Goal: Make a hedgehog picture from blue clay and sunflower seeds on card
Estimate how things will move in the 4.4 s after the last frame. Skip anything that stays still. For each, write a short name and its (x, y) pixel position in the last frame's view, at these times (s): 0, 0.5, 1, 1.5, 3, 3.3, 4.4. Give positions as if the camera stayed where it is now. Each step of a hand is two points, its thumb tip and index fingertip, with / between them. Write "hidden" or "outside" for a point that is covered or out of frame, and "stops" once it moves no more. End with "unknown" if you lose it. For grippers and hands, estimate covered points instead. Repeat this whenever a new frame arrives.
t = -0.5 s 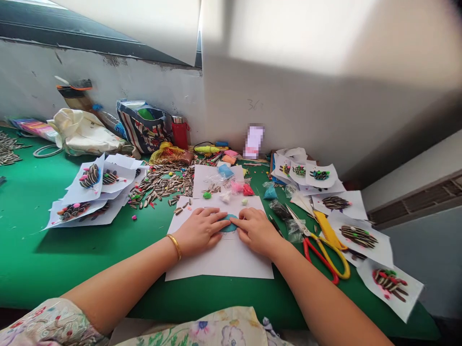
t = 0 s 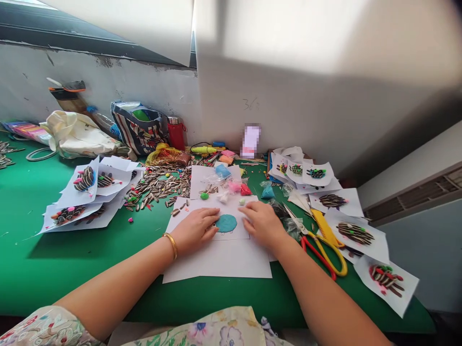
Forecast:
small white card: (228, 227) (228, 227) (228, 227) (228, 227) (228, 227) (228, 227) (220, 233)
small black clay piece: hidden hidden hidden hidden (224, 227) (237, 212) (236, 229)
left hand: (217, 228)/(222, 219) (212, 220)/(220, 202) (214, 220)/(220, 201) (224, 225)/(227, 218) (221, 229)/(221, 233) (216, 214)/(216, 219) (218, 222)/(219, 224)
right hand: (245, 218)/(239, 210) (275, 211)/(281, 209) (252, 213)/(253, 213) (237, 218)/(233, 219) (229, 229)/(227, 232) (242, 214)/(238, 215) (240, 232)/(236, 232)

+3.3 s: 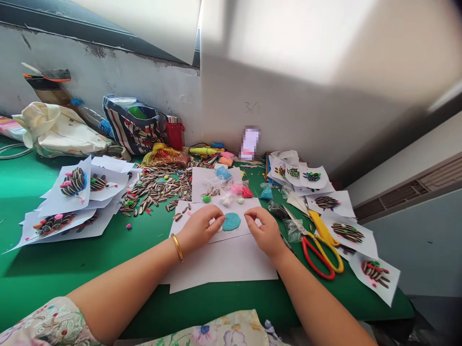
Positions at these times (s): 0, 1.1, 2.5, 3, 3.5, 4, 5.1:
small white card: (231, 226) (227, 237) (228, 237) (227, 237) (228, 236) (229, 237) (226, 243)
small black clay piece: (245, 215) (242, 232) hidden hidden hidden hidden (233, 236)
left hand: (224, 218)/(223, 223) (224, 226)/(224, 228) (225, 226)/(223, 228) (225, 226)/(223, 228) (225, 226)/(224, 228) (225, 227)/(224, 227) (234, 238)/(231, 236)
right hand: (249, 218)/(246, 219) (246, 235)/(241, 235) (245, 242)/(238, 234) (245, 242)/(237, 233) (245, 242)/(238, 231) (245, 242)/(238, 230) (234, 238)/(230, 239)

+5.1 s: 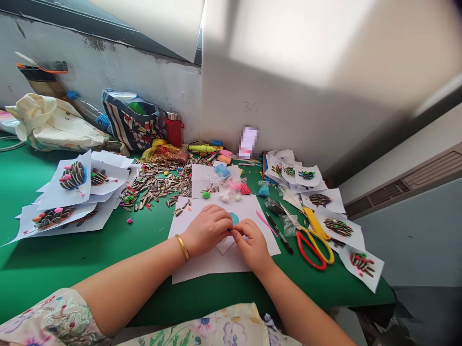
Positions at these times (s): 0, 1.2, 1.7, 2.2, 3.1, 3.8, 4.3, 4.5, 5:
left hand: (234, 231)/(231, 230) (225, 217)/(224, 219) (222, 214)/(221, 216) (222, 217)/(224, 217) (224, 218)/(222, 221) (223, 219)/(226, 219) (223, 220)/(225, 218) (223, 219)/(226, 218) (222, 219)/(219, 221)
right hand: (234, 231)/(230, 233) (249, 225)/(244, 223) (249, 223)/(246, 224) (249, 220)/(242, 220) (250, 219)/(246, 214) (248, 228)/(239, 220) (249, 227)/(243, 222) (248, 230)/(240, 223) (256, 226)/(249, 223)

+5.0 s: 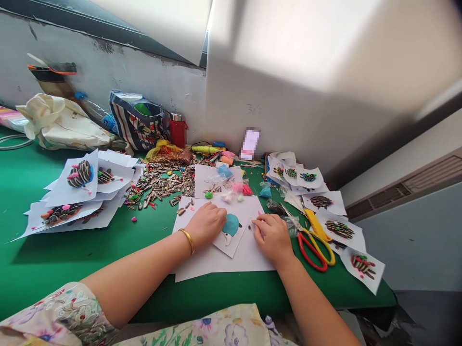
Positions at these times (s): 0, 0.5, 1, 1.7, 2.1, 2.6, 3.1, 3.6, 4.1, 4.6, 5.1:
small black clay piece: (250, 227) hidden hidden (238, 233) (238, 234) (239, 233) (239, 232) (239, 233) (238, 233) hidden hidden
right hand: (258, 226)/(252, 224) (255, 234)/(247, 229) (254, 228)/(252, 226) (240, 233)/(239, 232) (239, 233)/(240, 235) (244, 236)/(239, 233) (240, 232)/(238, 232) (244, 237)/(240, 234) (243, 236)/(237, 231) stops

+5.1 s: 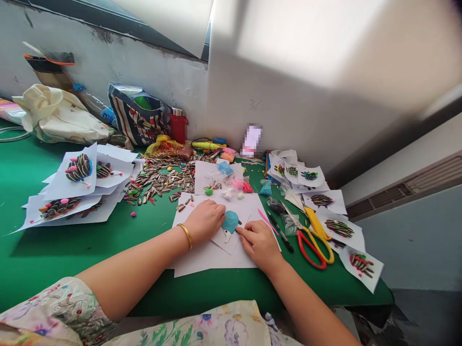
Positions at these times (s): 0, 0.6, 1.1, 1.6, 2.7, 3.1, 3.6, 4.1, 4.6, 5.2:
flat blue clay oval: (230, 221) (230, 222) (230, 221) (228, 216) (231, 217) (231, 216) (231, 211) stops
pink sculpting tool: (265, 219) (265, 219) (264, 218) (257, 207) (242, 208) (243, 207) (245, 218) (243, 218) (244, 210) (241, 212)
left hand: (225, 216)/(222, 217) (225, 217)/(221, 220) (225, 216)/(226, 219) (224, 211)/(223, 215) (232, 217)/(235, 215) (228, 213)/(233, 212) (233, 227)/(239, 228) (234, 228)/(239, 228) (234, 223)/(240, 224) (233, 220)/(237, 220)
right hand: (242, 234)/(235, 229) (239, 230)/(241, 230) (264, 219)/(263, 216) (260, 209)/(259, 210) (245, 213)/(237, 209) (245, 213)/(238, 208) (249, 221)/(242, 222) (245, 222)/(240, 223) (246, 214)/(241, 214) (244, 215)/(239, 215)

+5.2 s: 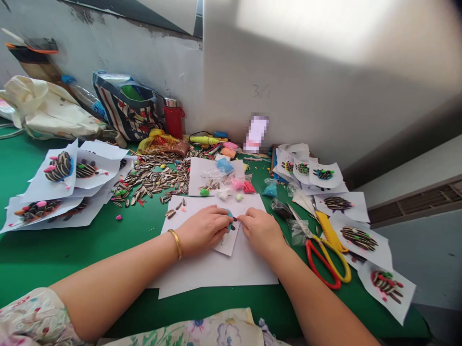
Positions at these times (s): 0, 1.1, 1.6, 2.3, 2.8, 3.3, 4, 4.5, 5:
pink sculpting tool: (237, 220) (237, 230) (241, 228) (255, 211) (257, 213) (254, 210) (254, 207) (247, 208) (242, 218)
left hand: (228, 228)/(233, 227) (228, 233)/(235, 230) (227, 232)/(235, 230) (225, 221)/(231, 221) (223, 218)/(227, 220) (222, 219)/(226, 220) (216, 207)/(217, 207) (218, 208)/(214, 210) (205, 201)/(207, 203)
right hand: (243, 221)/(237, 220) (242, 230)/(242, 233) (248, 228)/(243, 229) (261, 215)/(252, 208) (256, 213)/(255, 209) (260, 212)/(260, 214) (260, 211)/(258, 213) (253, 214)/(245, 206) (255, 218)/(244, 218)

